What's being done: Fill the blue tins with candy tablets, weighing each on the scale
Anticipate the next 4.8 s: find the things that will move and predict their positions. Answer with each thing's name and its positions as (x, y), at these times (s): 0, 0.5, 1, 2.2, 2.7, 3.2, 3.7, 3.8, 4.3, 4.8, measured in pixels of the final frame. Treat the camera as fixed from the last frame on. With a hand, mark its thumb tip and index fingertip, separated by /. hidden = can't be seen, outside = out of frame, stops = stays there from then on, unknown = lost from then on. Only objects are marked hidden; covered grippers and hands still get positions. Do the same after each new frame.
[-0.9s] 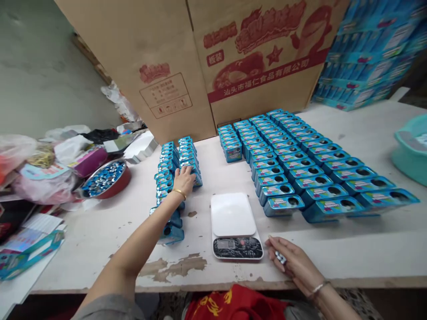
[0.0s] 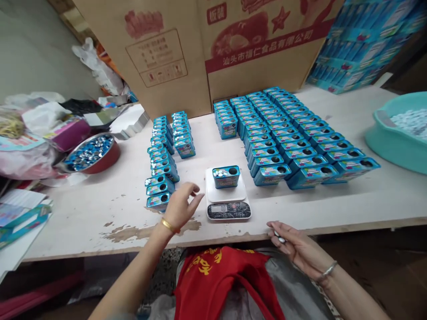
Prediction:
blue candy tin: (226, 177) (226, 177) (226, 177) (226, 177) (226, 176) (229, 174) (232, 169) (232, 169) (232, 169) (230, 129)
handful of white candy tablets: (280, 237) (262, 191) hidden hidden hidden (247, 195) (256, 205) (269, 211) (282, 221) (278, 216)
left hand: (204, 195)/(200, 194) (198, 221)/(200, 217) (198, 220)/(198, 217) (199, 218)/(199, 214) (219, 174)/(219, 172) (230, 168)/(231, 168) (241, 172)/(239, 163) (224, 158)/(222, 154) (222, 165)/(221, 160) (226, 133)/(227, 126)
right hand: (273, 226)/(269, 223) (248, 190)/(250, 190) (231, 170)/(228, 170) (235, 165)/(240, 169) (239, 179)/(239, 182) (240, 182)/(239, 187) (256, 191)/(248, 191) (266, 199)/(260, 196) (279, 207)/(274, 209) (276, 201)/(268, 206)

